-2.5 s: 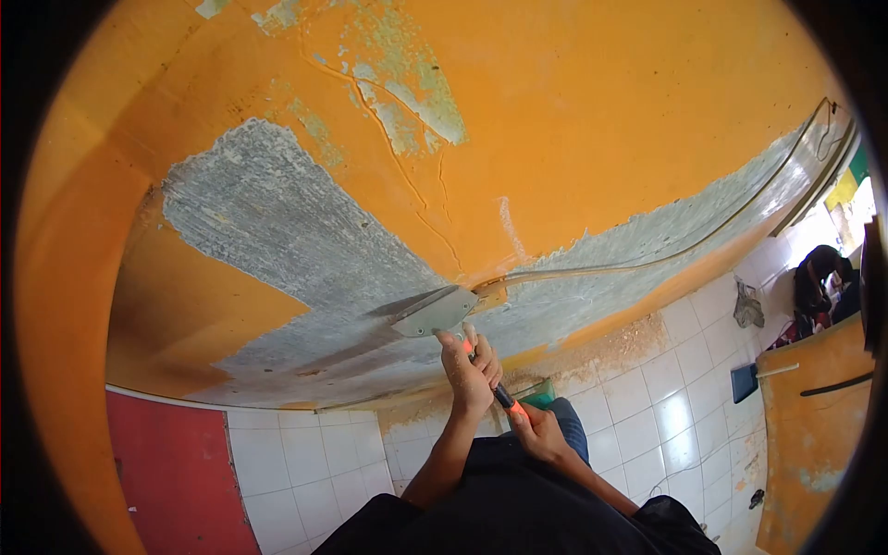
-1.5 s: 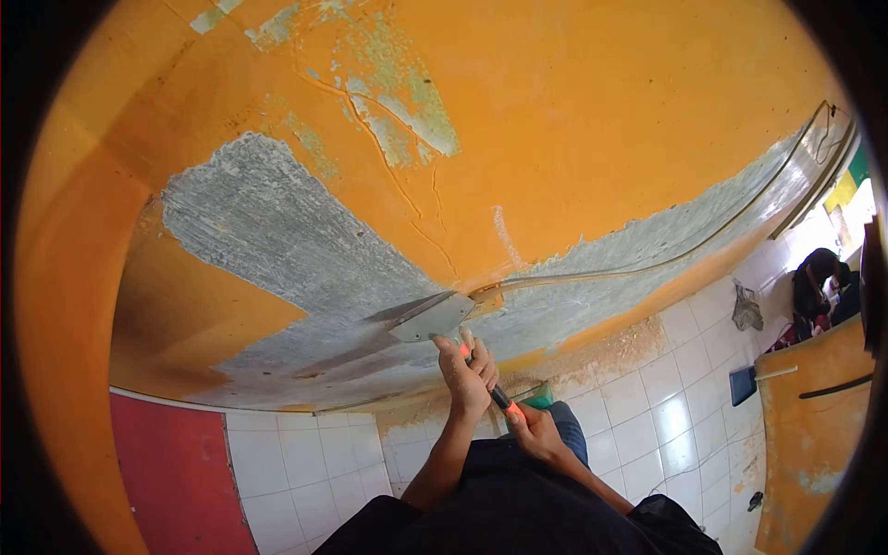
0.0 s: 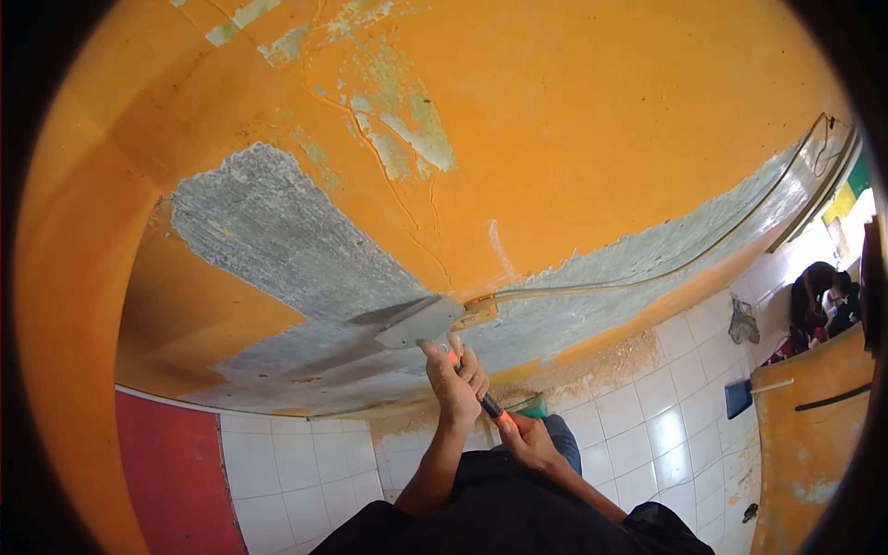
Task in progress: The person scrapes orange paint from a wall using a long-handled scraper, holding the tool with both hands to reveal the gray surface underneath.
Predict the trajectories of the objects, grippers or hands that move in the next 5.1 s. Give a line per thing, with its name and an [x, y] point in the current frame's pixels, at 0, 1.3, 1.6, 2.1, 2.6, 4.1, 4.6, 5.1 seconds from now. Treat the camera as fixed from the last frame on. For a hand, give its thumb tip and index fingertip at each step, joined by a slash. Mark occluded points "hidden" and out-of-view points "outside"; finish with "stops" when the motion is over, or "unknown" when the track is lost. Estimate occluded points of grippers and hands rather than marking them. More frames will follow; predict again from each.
wide metal scraper with black and orange handle: [452, 358] [446, 356] [441, 353] [442, 354] [439, 354] [413, 347] stops
left hand: [420, 347]/[461, 357] [411, 347]/[455, 359] [400, 342]/[447, 353] [405, 342]/[451, 356] [400, 338]/[446, 354] [376, 335]/[420, 342] [381, 335]/[424, 339] [371, 335]/[420, 336]
right hand: [499, 423]/[506, 433] [498, 428]/[499, 436] [497, 426]/[499, 430] [499, 432]/[501, 444] [492, 444]/[492, 450] [482, 456]/[480, 463] [482, 452]/[478, 457] [482, 454]/[473, 460]

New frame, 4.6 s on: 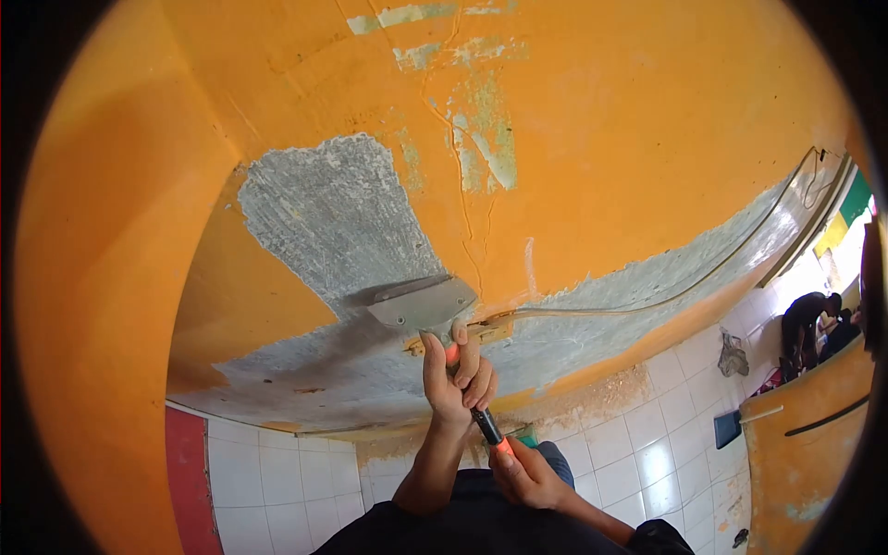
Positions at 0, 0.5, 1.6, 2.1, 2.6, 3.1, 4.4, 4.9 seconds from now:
wide metal scraper with black and orange handle: [451, 354] [449, 351] [445, 350] [443, 346] [441, 344] [433, 338] [414, 325] [412, 316]
left hand: [419, 337]/[462, 341] [412, 335]/[461, 337] [409, 329]/[455, 334] [402, 325]/[452, 328] [400, 321]/[449, 327] [391, 318]/[442, 320] [370, 302]/[426, 307] [366, 292]/[426, 292]
right hand: [502, 456]/[495, 463] [504, 456]/[493, 464] [503, 462]/[497, 469] [505, 461]/[496, 473] [506, 462]/[493, 474] [504, 463]/[493, 474] [499, 467]/[480, 477] [509, 468]/[488, 484]

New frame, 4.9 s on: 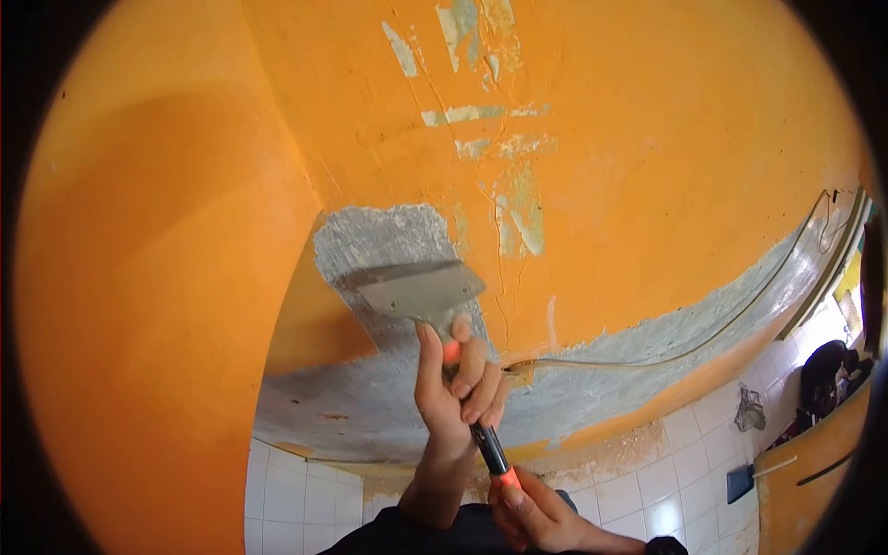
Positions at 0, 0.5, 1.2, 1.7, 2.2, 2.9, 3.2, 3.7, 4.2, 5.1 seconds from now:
wide metal scraper with black and orange handle: [451, 352] [451, 349] [449, 336] [446, 330] [443, 330] [427, 308] [432, 322] [434, 326] [445, 332] [494, 410]
left hand: [415, 329]/[465, 334] [412, 322]/[461, 329] [410, 312]/[461, 318] [408, 305]/[459, 307] [405, 303]/[458, 307] unknown
right hand: [518, 486]/[497, 503] [519, 485]/[497, 503] [524, 487]/[497, 504] [526, 484]/[498, 505] [524, 486]/[494, 506] [508, 480]/[487, 488] [516, 484]/[487, 502] [513, 483]/[486, 499] [511, 476]/[490, 478] [518, 474]/[518, 484]

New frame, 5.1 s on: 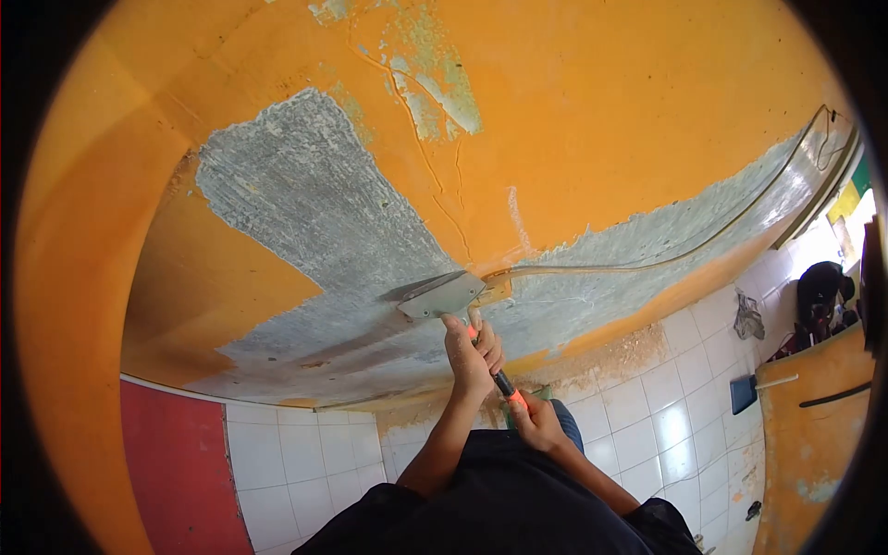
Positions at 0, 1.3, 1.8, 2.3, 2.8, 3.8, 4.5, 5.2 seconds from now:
wide metal scraper with black and orange handle: [472, 333] [461, 325] [456, 323] [460, 327] [456, 325] [448, 322] [439, 320] [435, 317]
left hand: [442, 318]/[478, 329] [432, 307]/[469, 324] [424, 308]/[467, 325] unknown
right hand: [511, 402]/[513, 413] [505, 404]/[507, 415] [502, 409]/[506, 420] [505, 415]/[502, 422] [507, 418]/[504, 424] [518, 445]/[536, 413] [511, 457]/[515, 426] [507, 463]/[511, 429]

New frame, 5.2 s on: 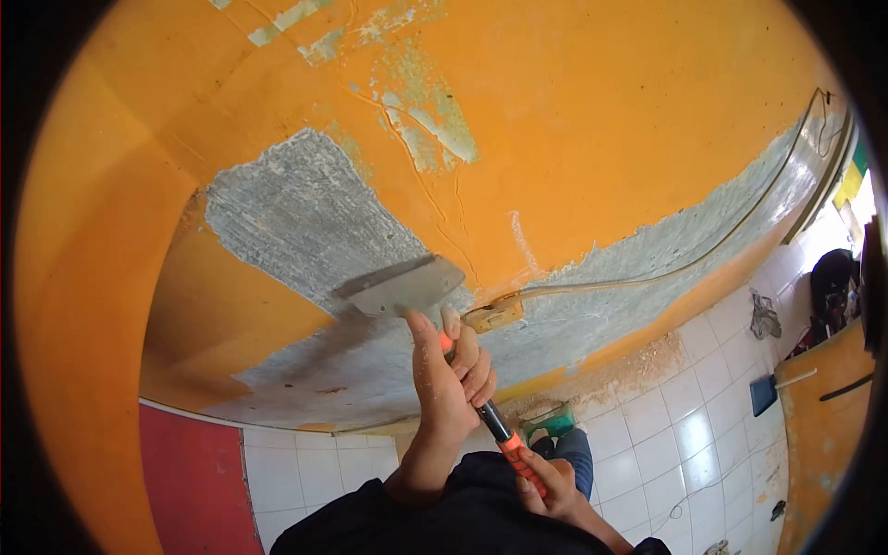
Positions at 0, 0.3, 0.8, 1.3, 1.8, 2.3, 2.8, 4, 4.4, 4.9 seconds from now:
wide metal scraper with black and orange handle: [445, 343] [447, 342] [448, 346] [444, 343] [439, 342] [430, 333] [421, 327] [402, 318] [388, 304] [376, 292]
left hand: [404, 317]/[456, 339] [400, 312]/[452, 335] [405, 325]/[458, 334] [400, 318]/[448, 335] [398, 321]/[446, 333] [387, 310]/[432, 328] [372, 305]/[416, 321] [348, 292]/[394, 312] [338, 283]/[386, 304] [316, 269]/[366, 285]

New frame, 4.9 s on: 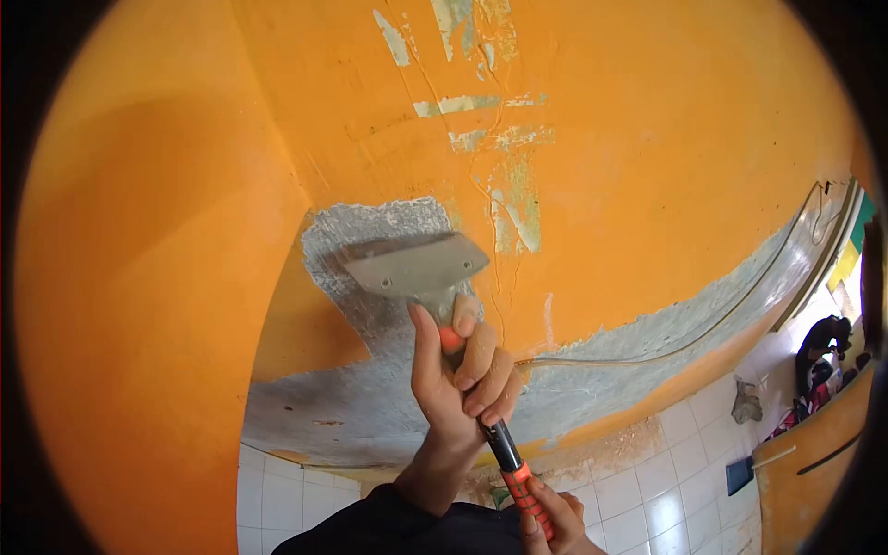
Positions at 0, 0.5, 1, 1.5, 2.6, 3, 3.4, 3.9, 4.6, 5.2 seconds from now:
wide metal scraper with black and orange handle: [451, 339] [447, 329] [442, 328] [448, 330] [497, 416] [492, 416] stops
left hand: [410, 310]/[464, 331] [407, 301]/[460, 324] [403, 297]/[459, 322] [407, 300]/[463, 321] [475, 401]/[508, 410] stops
right hand: [527, 519]/[534, 479] [528, 513]/[533, 477] [536, 508]/[539, 469] [539, 505]/[543, 465] [529, 490]/[527, 485] [519, 490]/[520, 490] [516, 489]/[520, 488] [517, 485]/[519, 482] [514, 487]/[516, 482] [519, 484]/[522, 487]

